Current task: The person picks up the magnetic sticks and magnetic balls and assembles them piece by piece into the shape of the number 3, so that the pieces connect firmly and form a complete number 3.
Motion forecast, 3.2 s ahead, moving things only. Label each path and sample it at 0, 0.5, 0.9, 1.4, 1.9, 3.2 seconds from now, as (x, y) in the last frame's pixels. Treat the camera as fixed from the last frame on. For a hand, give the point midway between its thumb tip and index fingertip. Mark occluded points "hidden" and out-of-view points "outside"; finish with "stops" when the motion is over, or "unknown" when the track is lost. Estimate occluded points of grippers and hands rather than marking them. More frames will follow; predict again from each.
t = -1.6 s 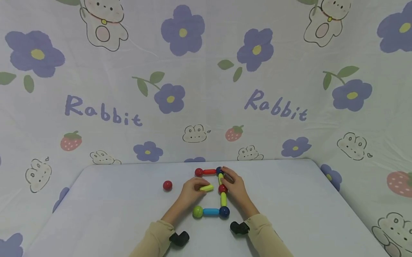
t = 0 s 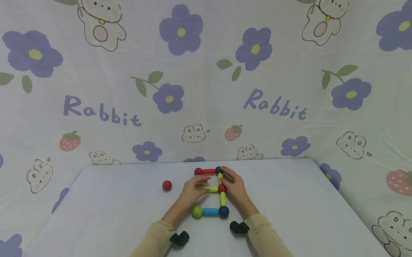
red magnetic ball: (167, 186) (167, 186) (167, 186) (167, 186) (169, 184) (194, 187)
left hand: (214, 178) (204, 173) (191, 170) (180, 172) (177, 176) (203, 181)

